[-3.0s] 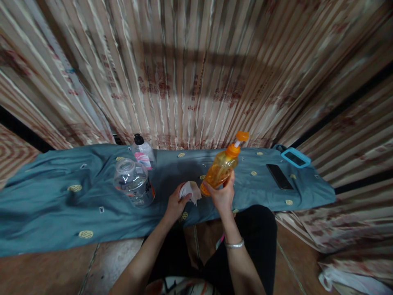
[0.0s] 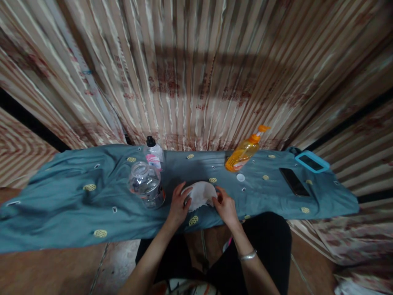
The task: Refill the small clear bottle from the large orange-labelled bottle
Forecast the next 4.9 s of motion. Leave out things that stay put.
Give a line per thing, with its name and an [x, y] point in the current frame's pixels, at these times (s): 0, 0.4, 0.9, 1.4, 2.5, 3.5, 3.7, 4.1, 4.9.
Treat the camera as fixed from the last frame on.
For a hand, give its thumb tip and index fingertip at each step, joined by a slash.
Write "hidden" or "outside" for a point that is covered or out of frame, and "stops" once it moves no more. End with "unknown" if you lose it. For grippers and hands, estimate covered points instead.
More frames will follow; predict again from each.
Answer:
white tissue: [201, 195] [198, 194] [190, 198] stops
small clear bottle with pink label: [155, 155] [155, 155] [155, 155] [161, 157] [208, 183] stops
black bottle cap: [150, 141] [150, 141] [150, 141] [160, 142] [212, 172] stops
left hand: [189, 198]/[191, 188] [189, 199]/[190, 189] [189, 200]/[192, 190] [189, 201]/[191, 190] [214, 193]/[199, 171] [217, 193]/[202, 172] stops
right hand: [210, 193]/[213, 190] [207, 194]/[211, 188] [185, 177]/[190, 167] [158, 153]/[163, 147] [205, 183]/[217, 167] [206, 175]/[209, 165] stops

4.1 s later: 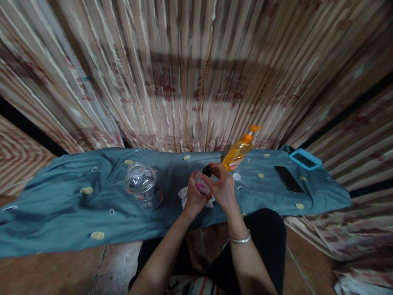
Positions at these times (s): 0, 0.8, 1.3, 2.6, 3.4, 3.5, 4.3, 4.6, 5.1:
black bottle cap: [207, 170] [207, 170] [207, 170] [226, 180] [226, 189] stops
large clear bottle with orange label: [144, 185] [144, 185] [144, 185] [144, 185] [144, 185] [144, 185] [142, 185] [144, 187] [195, 218]
left hand: [215, 192]/[197, 172] [214, 192]/[197, 172] [213, 192]/[197, 172] [210, 191]/[197, 173] [215, 194]/[195, 170] [214, 198]/[194, 172] [157, 195]/[137, 185] [159, 198]/[146, 193] [207, 243]/[199, 221]
right hand: [200, 172]/[206, 166] [201, 171]/[207, 165] [199, 174]/[207, 163] [222, 177]/[225, 178] [223, 203]/[229, 191] [224, 205]/[230, 194] [196, 233]/[195, 220] [181, 244]/[179, 233] [225, 226]/[200, 224]

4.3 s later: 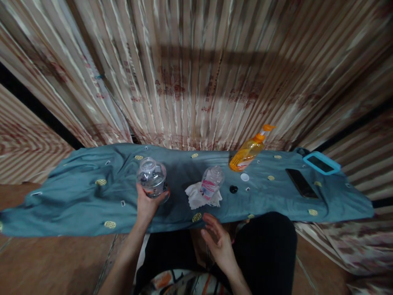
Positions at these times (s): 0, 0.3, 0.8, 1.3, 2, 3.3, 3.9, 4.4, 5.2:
large clear bottle with orange label: [152, 179] [155, 182] [203, 215] [223, 211] [247, 207] [253, 210] [260, 216] [264, 217] [270, 219]
left hand: [166, 190]/[147, 180] [167, 193]/[155, 188] [215, 241]/[207, 219] [221, 236]/[205, 185] [223, 193]/[205, 165] [221, 192]/[210, 171] stops
right hand: [203, 230]/[202, 218] [187, 240]/[185, 229] [233, 226]/[207, 221] unknown

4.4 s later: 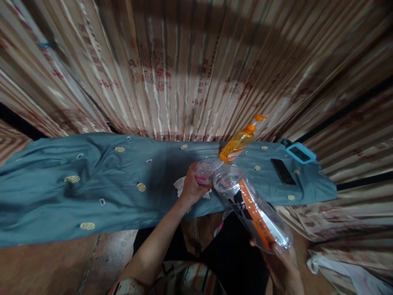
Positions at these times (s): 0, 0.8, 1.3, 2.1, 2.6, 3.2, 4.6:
large clear bottle with orange label: [252, 208] [257, 210] [259, 211] [261, 212] [262, 212] [263, 212] [265, 213]
right hand: [271, 237]/[268, 218] [277, 239]/[280, 214] [279, 239]/[281, 216] [278, 239]/[282, 217] [280, 238]/[284, 217] [280, 238]/[284, 217] [281, 237]/[291, 211]

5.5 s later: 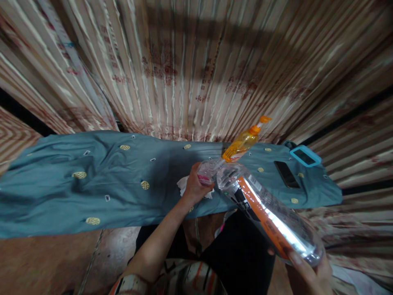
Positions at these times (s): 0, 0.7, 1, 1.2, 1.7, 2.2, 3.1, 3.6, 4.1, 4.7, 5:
right hand: [286, 240]/[295, 217] [287, 239]/[297, 217] [286, 240]/[297, 218] [287, 240]/[297, 217] [287, 241]/[297, 218] [287, 240]/[299, 217] [285, 241]/[297, 220] [286, 241]/[298, 220] [286, 242]/[299, 219] [285, 241]/[299, 219] [282, 239]/[286, 217]

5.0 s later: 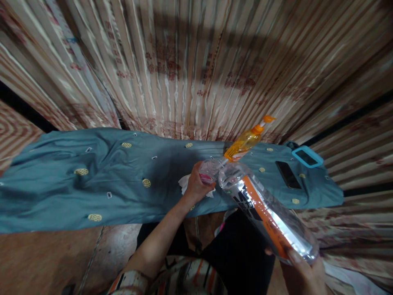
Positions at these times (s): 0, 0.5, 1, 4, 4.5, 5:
large clear bottle with orange label: [268, 213] [263, 211] [263, 211] hidden [265, 222] [267, 222]
left hand: [214, 184]/[204, 163] [216, 185]/[204, 164] [216, 179]/[206, 161] [221, 180]/[206, 161] stops
right hand: [284, 239]/[287, 217] [285, 241]/[275, 227] [284, 239]/[278, 220] unknown

